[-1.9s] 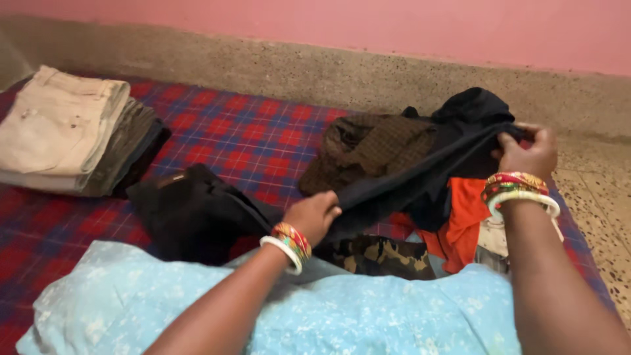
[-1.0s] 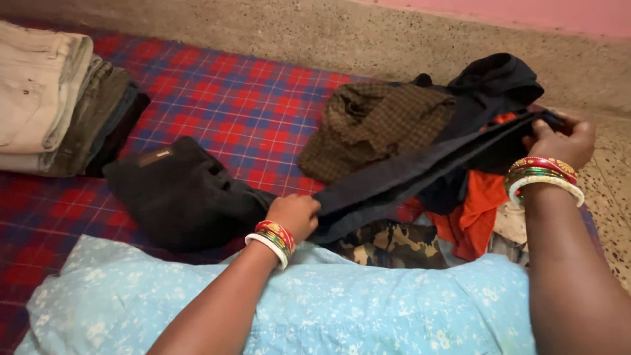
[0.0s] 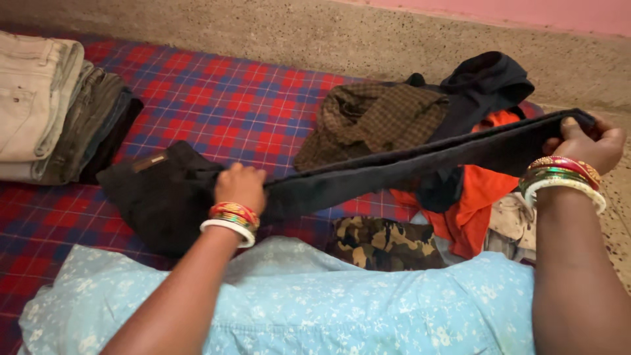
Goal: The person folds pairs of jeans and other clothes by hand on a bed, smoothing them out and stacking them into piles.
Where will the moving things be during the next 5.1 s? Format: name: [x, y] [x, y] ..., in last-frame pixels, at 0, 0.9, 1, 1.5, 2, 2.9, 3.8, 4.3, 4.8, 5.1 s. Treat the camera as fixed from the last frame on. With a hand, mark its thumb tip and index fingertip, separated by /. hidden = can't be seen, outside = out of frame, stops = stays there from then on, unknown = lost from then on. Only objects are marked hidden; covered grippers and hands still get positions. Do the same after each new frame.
black trousers: [301, 194] [318, 180] [316, 181] [313, 189] [311, 182] [282, 195] [300, 185] [276, 176] [247, 179] [248, 185]
left hand: [262, 184]/[260, 178] [269, 210]/[274, 198] [280, 206]/[276, 194] [300, 209]/[295, 192] [212, 169]/[218, 161] [269, 190]/[266, 170] [293, 214]/[293, 197] [317, 201]/[316, 194] [318, 206]/[301, 206] [327, 209]/[309, 204]
right hand: [568, 119]/[589, 118] [535, 160]/[532, 152] [512, 138]/[509, 130] [323, 205]/[326, 199] [350, 188]/[352, 179] [404, 170]/[399, 156] [541, 166]/[558, 168] [432, 132]/[445, 109] [387, 151]/[383, 143] [383, 171]/[383, 163]

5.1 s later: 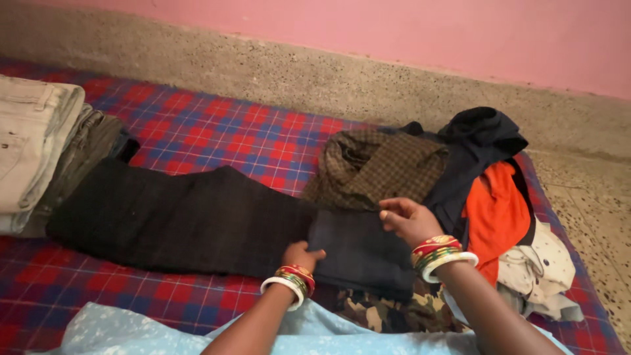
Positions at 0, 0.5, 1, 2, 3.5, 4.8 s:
black trousers: [242, 223] [235, 219] [237, 222] [253, 222] [244, 224] [261, 225]
left hand: [323, 249]/[304, 242] [289, 259]/[283, 230] [292, 271]/[300, 236] [303, 219]/[306, 217] [246, 248]/[239, 221] [221, 220]/[199, 224]
right hand: [383, 215]/[382, 205] [373, 237]/[395, 233] [389, 237]/[405, 230] [378, 185]/[379, 196] [345, 232]/[346, 240] [290, 211]/[285, 209]

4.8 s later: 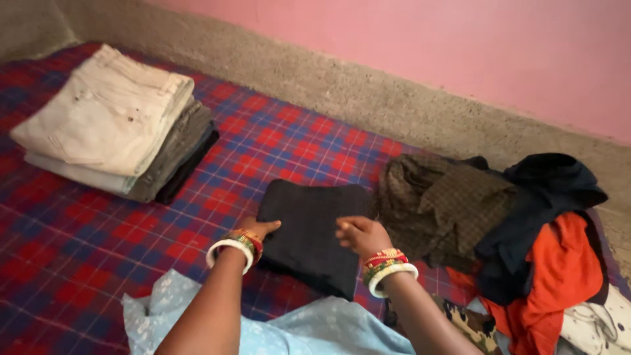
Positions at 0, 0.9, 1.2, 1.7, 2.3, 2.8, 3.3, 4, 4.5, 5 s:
black trousers: [312, 233] [342, 190] [322, 227] [321, 242] [324, 230] [301, 229] [304, 231] [312, 241] [310, 247] [312, 247]
left hand: [279, 221]/[255, 221] [287, 200]/[284, 187] [267, 202]/[269, 204] [284, 209]/[273, 207] [301, 223]/[280, 240] [275, 212]/[251, 206] [283, 233]/[267, 233] [308, 254]/[298, 223] [301, 239]/[291, 214] [282, 226]/[263, 220]
right hand: [345, 224]/[339, 222] [382, 221]/[385, 204] [389, 237]/[376, 234] [357, 248]/[368, 248] [355, 244]/[352, 249] [343, 252]/[346, 259] [352, 251]/[361, 242] [319, 256]/[325, 229] [335, 243]/[356, 224] [350, 234]/[353, 249]

